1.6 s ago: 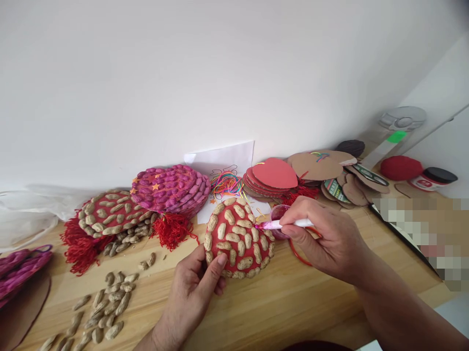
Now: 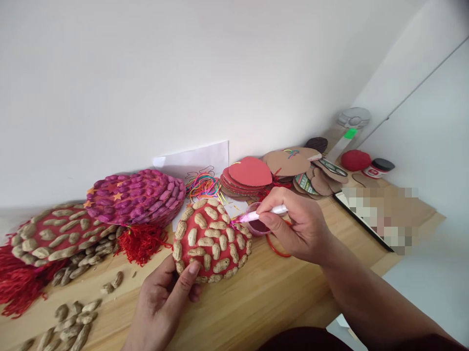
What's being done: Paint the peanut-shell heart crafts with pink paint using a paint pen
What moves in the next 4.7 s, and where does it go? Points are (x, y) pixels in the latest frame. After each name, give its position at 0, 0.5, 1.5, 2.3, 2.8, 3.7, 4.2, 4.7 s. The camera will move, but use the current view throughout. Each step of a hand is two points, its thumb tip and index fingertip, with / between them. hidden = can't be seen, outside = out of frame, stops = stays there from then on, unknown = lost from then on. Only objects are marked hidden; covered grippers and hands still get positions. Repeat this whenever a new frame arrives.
white paint pen with pink tip: (260, 214) (262, 213) (264, 207) (266, 208) (265, 208) (266, 210) (267, 206) (268, 205)
left hand: (201, 261)/(197, 280) (199, 262)/(199, 273) (195, 258)/(199, 269) (197, 258)/(198, 267) (198, 256)/(198, 265) stops
right hand: (263, 215)/(262, 218) (268, 211)/(265, 213) (269, 203)/(268, 208) (270, 197)/(272, 209) (270, 200)/(271, 210) (269, 204)/(270, 211) (273, 194)/(273, 205) (275, 193)/(275, 202)

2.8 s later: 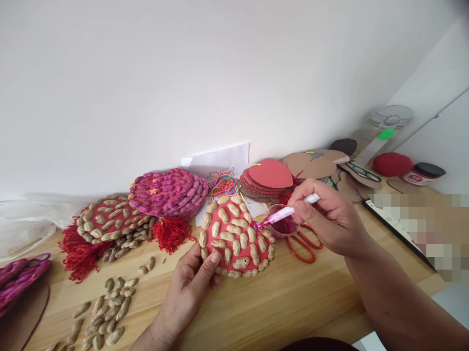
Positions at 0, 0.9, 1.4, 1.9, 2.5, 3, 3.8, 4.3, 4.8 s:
red heart craft with peanut shells: (235, 238) (231, 235) (235, 240) (235, 239) (235, 241) (246, 246) (236, 238) (232, 240) (231, 241)
left hand: (223, 250)/(221, 259) (218, 248)/(217, 255) (219, 249)/(218, 259) (220, 250)/(219, 256) (219, 251)/(218, 261) (215, 259)/(221, 254) (220, 253)/(222, 260) (223, 254)/(224, 244) (221, 255)/(221, 247)
right hand: (294, 201)/(294, 212) (294, 205)/(293, 212) (298, 196)/(297, 207) (301, 195)/(299, 204) (300, 193)/(298, 202) unknown

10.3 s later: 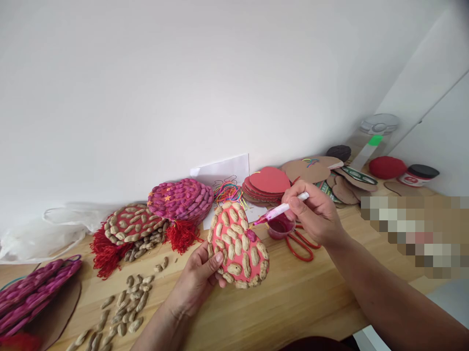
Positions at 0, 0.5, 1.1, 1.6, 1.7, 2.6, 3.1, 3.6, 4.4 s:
red heart craft with peanut shells: (237, 246) (236, 246) (237, 248) (238, 247) (236, 245) (232, 232) (234, 232) (232, 236) (230, 236)
white paint pen with pink tip: (281, 210) (284, 212) (282, 214) (280, 213) (281, 213) (281, 215) (294, 201) (272, 221) (265, 226)
left hand: (226, 253)/(226, 249) (225, 254)/(225, 252) (226, 256)/(227, 252) (227, 255)/(228, 252) (226, 252)/(226, 249) (221, 243)/(222, 237) (225, 245)/(227, 237) (227, 247)/(226, 239) (228, 247)/(226, 241)
right hand: (291, 199)/(290, 206) (292, 201)/(290, 210) (290, 201)/(289, 209) (287, 202)/(287, 210) (289, 201)/(289, 209) (277, 213)/(280, 217) (294, 194)/(297, 201) (272, 222)/(269, 224) (264, 228)/(262, 230)

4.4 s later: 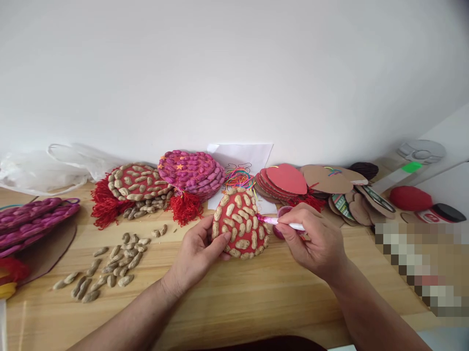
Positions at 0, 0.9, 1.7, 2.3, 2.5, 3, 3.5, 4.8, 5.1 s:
white paint pen with pink tip: (282, 223) (281, 223) (282, 223) (281, 223) (278, 226) (276, 227) (277, 228) (318, 212) (300, 216)
left hand: (237, 234)/(232, 227) (233, 228)/(229, 225) (230, 226)/(228, 225) (230, 226)/(229, 226) (231, 226)/(229, 226) (231, 225)/(228, 219) (230, 226)/(228, 220) (230, 225)/(226, 215) (230, 226)/(227, 215)
right hand: (280, 225)/(279, 227) (280, 224)/(281, 226) (281, 224)/(281, 226) (282, 224)/(280, 225) (276, 228)/(274, 228) (275, 230)/(270, 231) (276, 231)/(270, 232) (315, 204)/(314, 212) (294, 212)/(296, 217)

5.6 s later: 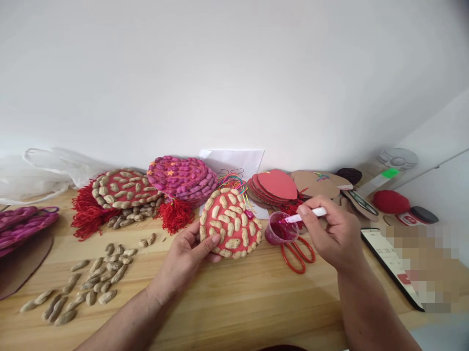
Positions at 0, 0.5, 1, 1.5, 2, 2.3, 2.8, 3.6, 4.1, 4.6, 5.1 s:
white paint pen with pink tip: (303, 215) (292, 222) (285, 225) (288, 224) (285, 227) (287, 224) (290, 222) (300, 223) (289, 225) (279, 229) (274, 232)
right hand: (301, 209)/(302, 218) (298, 217)/(292, 221) (287, 224)/(284, 226) (291, 222)/(288, 226) (286, 226)/(283, 231) (289, 223)/(287, 228) (292, 220)/(290, 226) (305, 221)/(298, 224) (292, 225)/(289, 229) (279, 232)/(276, 235) (272, 236)/(270, 237)

